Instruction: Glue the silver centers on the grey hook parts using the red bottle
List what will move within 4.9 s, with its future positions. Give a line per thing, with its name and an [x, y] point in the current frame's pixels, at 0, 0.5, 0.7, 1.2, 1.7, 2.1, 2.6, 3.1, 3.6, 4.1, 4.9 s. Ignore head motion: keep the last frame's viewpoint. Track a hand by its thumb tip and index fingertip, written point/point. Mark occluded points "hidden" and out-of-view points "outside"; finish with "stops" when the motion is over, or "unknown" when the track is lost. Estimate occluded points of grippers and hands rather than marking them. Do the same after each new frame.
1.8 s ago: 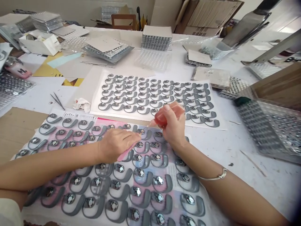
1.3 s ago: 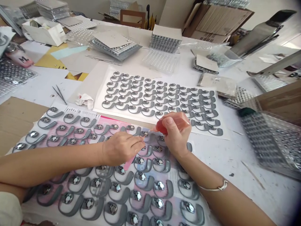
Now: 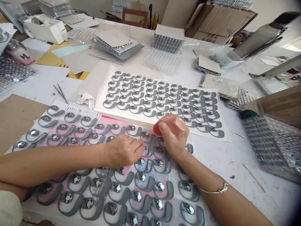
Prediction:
red glue squeeze bottle: [169, 127] [173, 128] [172, 127] [170, 128] [172, 129] [173, 132] [172, 136] [173, 137] [173, 138] [171, 137] [189, 126]
pink tweezers: hidden hidden hidden hidden [129, 162] [130, 158] [132, 154] [132, 147] [133, 138] stops
left hand: [143, 147]/[144, 146] [143, 148]/[144, 146] [143, 147]/[144, 146] [142, 147]/[144, 146] [140, 145]/[144, 145] [139, 144]/[143, 145] [137, 144]/[140, 144] [135, 141]/[141, 142] [136, 138]/[143, 141] stops
right hand: [160, 122]/[159, 129] [164, 123]/[163, 127] [163, 122]/[162, 126] [161, 123]/[160, 128] [160, 124]/[161, 129] [159, 128]/[162, 130] [157, 132]/[161, 134] [157, 133]/[160, 135] [159, 133]/[161, 135] [157, 133]/[159, 134] [190, 116]/[182, 125]

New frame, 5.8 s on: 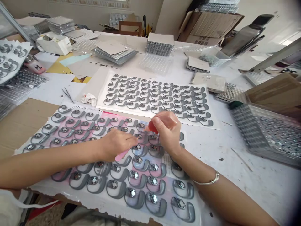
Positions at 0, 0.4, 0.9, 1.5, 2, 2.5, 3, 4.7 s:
red glue squeeze bottle: [162, 124] [157, 126] [155, 126] [156, 127] [159, 126] [156, 125] [156, 126] [159, 134]
pink tweezers: [124, 153] [125, 165] [124, 166] [124, 166] [124, 167] [125, 166] [124, 166] hidden
right hand: [153, 118]/[155, 123] [146, 123]/[149, 127] [144, 123]/[147, 128] [144, 124]/[148, 128] [150, 121]/[152, 127] [146, 120]/[150, 127] [146, 122]/[149, 127] [145, 130]/[148, 134]

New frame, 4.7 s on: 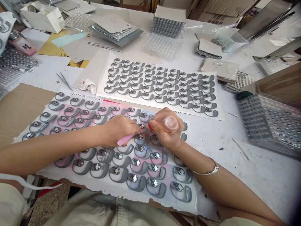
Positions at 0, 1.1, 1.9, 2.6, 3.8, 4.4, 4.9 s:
red glue squeeze bottle: [165, 124] [163, 124] [164, 124] [173, 116] [159, 128] stops
pink tweezers: hidden [128, 123] [127, 120] [126, 121] [123, 172] stops
right hand: [149, 120]/[153, 124] [149, 120]/[153, 122] [149, 122]/[154, 123] [166, 105]/[169, 114] [147, 124]/[150, 129] stops

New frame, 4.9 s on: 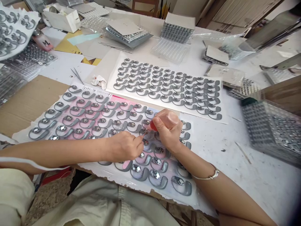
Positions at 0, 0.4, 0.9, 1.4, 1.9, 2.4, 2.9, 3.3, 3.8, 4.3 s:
red glue squeeze bottle: [165, 122] [166, 121] [166, 122] [168, 122] [167, 122] [168, 126] [168, 129] [167, 132] stops
pink tweezers: [128, 161] [128, 161] [128, 160] [128, 160] [128, 160] [129, 153] [130, 146] [130, 144] [131, 135] [130, 130]
left hand: [138, 144]/[139, 144] [138, 143]/[139, 143] [138, 144]/[139, 144] [138, 144]/[140, 143] [137, 143]/[139, 144] [136, 142]/[137, 142] [135, 140]/[138, 140] [134, 139]/[139, 140] [136, 136]/[141, 138] [137, 133]/[141, 135]
right hand: [153, 117]/[155, 123] [155, 116]/[156, 123] [156, 118]/[158, 124] [156, 118]/[157, 124] [155, 118]/[157, 125] [154, 123]/[157, 127] [152, 125]/[157, 130] [151, 128]/[156, 132] stops

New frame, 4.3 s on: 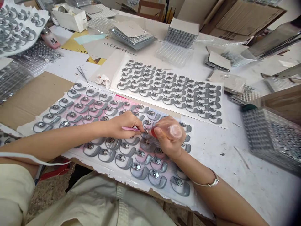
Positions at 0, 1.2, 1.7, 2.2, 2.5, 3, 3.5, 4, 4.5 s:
red glue squeeze bottle: [169, 131] [197, 132] [223, 134] [255, 166] [237, 178] [232, 179] [204, 189] [168, 168] [163, 165]
pink tweezers: [132, 129] [128, 145] [126, 152] [108, 150] [101, 142] [99, 148] [111, 172] [107, 180] [107, 181]
left hand: [139, 132]/[143, 134] [137, 143]/[142, 145] [135, 147]/[141, 147] [122, 145]/[129, 147] [115, 140]/[120, 139] [112, 144]/[117, 143] [121, 162]/[132, 164] [123, 171]/[130, 166] [122, 170]/[130, 166]
right hand: [155, 128]/[157, 130] [193, 121]/[187, 130] [216, 122]/[208, 131] [267, 153]/[250, 166] [243, 164]/[231, 172] [242, 170]/[225, 173] [212, 188]/[190, 172] [162, 163]/[165, 158] [155, 160]/[159, 155]

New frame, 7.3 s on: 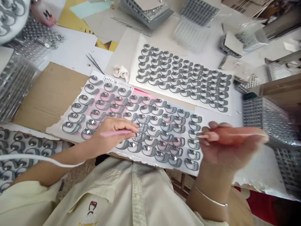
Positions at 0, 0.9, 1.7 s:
red glue squeeze bottle: [234, 136] [162, 138] [158, 137]
pink tweezers: [118, 133] [126, 139] [125, 137]
right hand: [255, 137]/[219, 128] [153, 134]/[157, 131] [149, 134]/[152, 131]

